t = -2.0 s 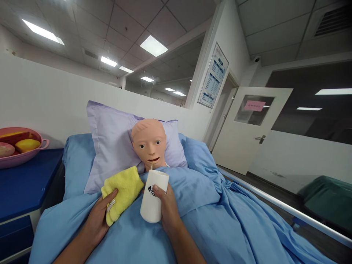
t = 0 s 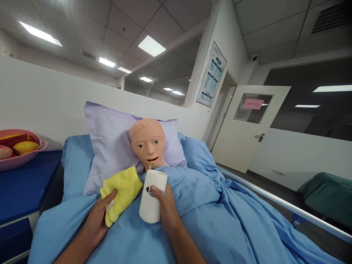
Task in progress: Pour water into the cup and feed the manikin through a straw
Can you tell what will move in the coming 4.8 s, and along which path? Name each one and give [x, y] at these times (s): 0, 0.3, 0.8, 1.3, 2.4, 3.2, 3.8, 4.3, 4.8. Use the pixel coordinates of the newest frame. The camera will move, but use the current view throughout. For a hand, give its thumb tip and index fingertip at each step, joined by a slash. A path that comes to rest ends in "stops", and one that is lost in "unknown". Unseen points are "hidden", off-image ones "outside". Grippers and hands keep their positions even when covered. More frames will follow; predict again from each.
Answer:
right hand: [151, 185]/[151, 179] [151, 185]/[152, 178] [151, 184]/[152, 177] [151, 185]/[151, 178] [157, 181]/[153, 176] stops

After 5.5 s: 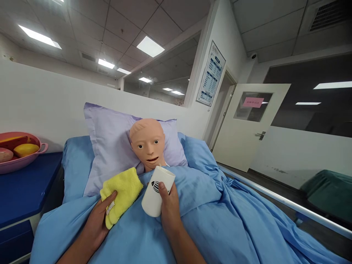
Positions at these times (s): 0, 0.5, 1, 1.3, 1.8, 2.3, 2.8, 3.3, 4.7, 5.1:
yellow cloth: [121, 194] [121, 194] [120, 194] [121, 195] [119, 158] [152, 160] [149, 167] [145, 171] [148, 163] [141, 171]
left hand: [120, 193]/[121, 185] [120, 193]/[120, 186] [120, 193]/[120, 185] [120, 193]/[120, 186] [123, 162]/[117, 154] [155, 173]/[161, 165] [152, 180]/[159, 171] [145, 182]/[154, 176] [155, 175]/[161, 167] [146, 178]/[148, 173]
right hand: [160, 181]/[161, 176] [158, 183]/[161, 176] [156, 184]/[161, 178] [157, 185]/[162, 178] [161, 182]/[165, 177] [165, 180]/[168, 176] [165, 180]/[168, 175] [163, 180]/[166, 175] [169, 180]/[169, 175] [167, 180]/[167, 176]

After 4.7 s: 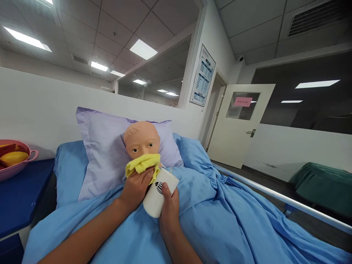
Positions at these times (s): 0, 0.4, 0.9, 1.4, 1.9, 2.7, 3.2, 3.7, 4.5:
white cup with straw: [160, 192] [160, 193] [161, 193] [161, 193] [162, 193] [162, 192] [161, 193] [161, 194] [154, 199]
yellow cloth: [143, 166] [137, 174] [147, 158] [143, 169] [150, 159] [152, 165] [144, 171] [154, 161] [126, 188]
left hand: [151, 178]/[156, 169] [142, 181]/[144, 175] [152, 170]/[160, 161] [147, 180]/[155, 171] [151, 166]/[158, 155] [145, 166]/[154, 155] [147, 181]/[156, 176] [154, 166]/[164, 159] [122, 174]/[121, 171]
right hand: [164, 181]/[165, 176] [163, 181]/[163, 178] [167, 180]/[165, 175] [166, 181]/[164, 177] [168, 180]/[164, 177] [167, 180]/[164, 177] [167, 180]/[165, 177] [166, 181]/[164, 177] [153, 191]/[157, 180]

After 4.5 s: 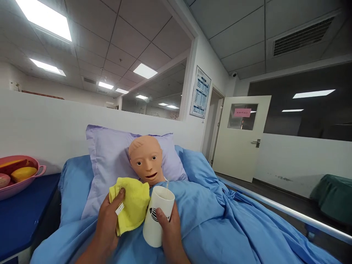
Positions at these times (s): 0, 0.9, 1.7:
yellow cloth: [130, 204] [127, 215] [126, 217]
left hand: [127, 189]/[125, 186] [126, 204]/[126, 202] [124, 207]/[125, 204]
right hand: [157, 206]/[161, 195] [151, 207]/[154, 197] [152, 203]/[153, 196]

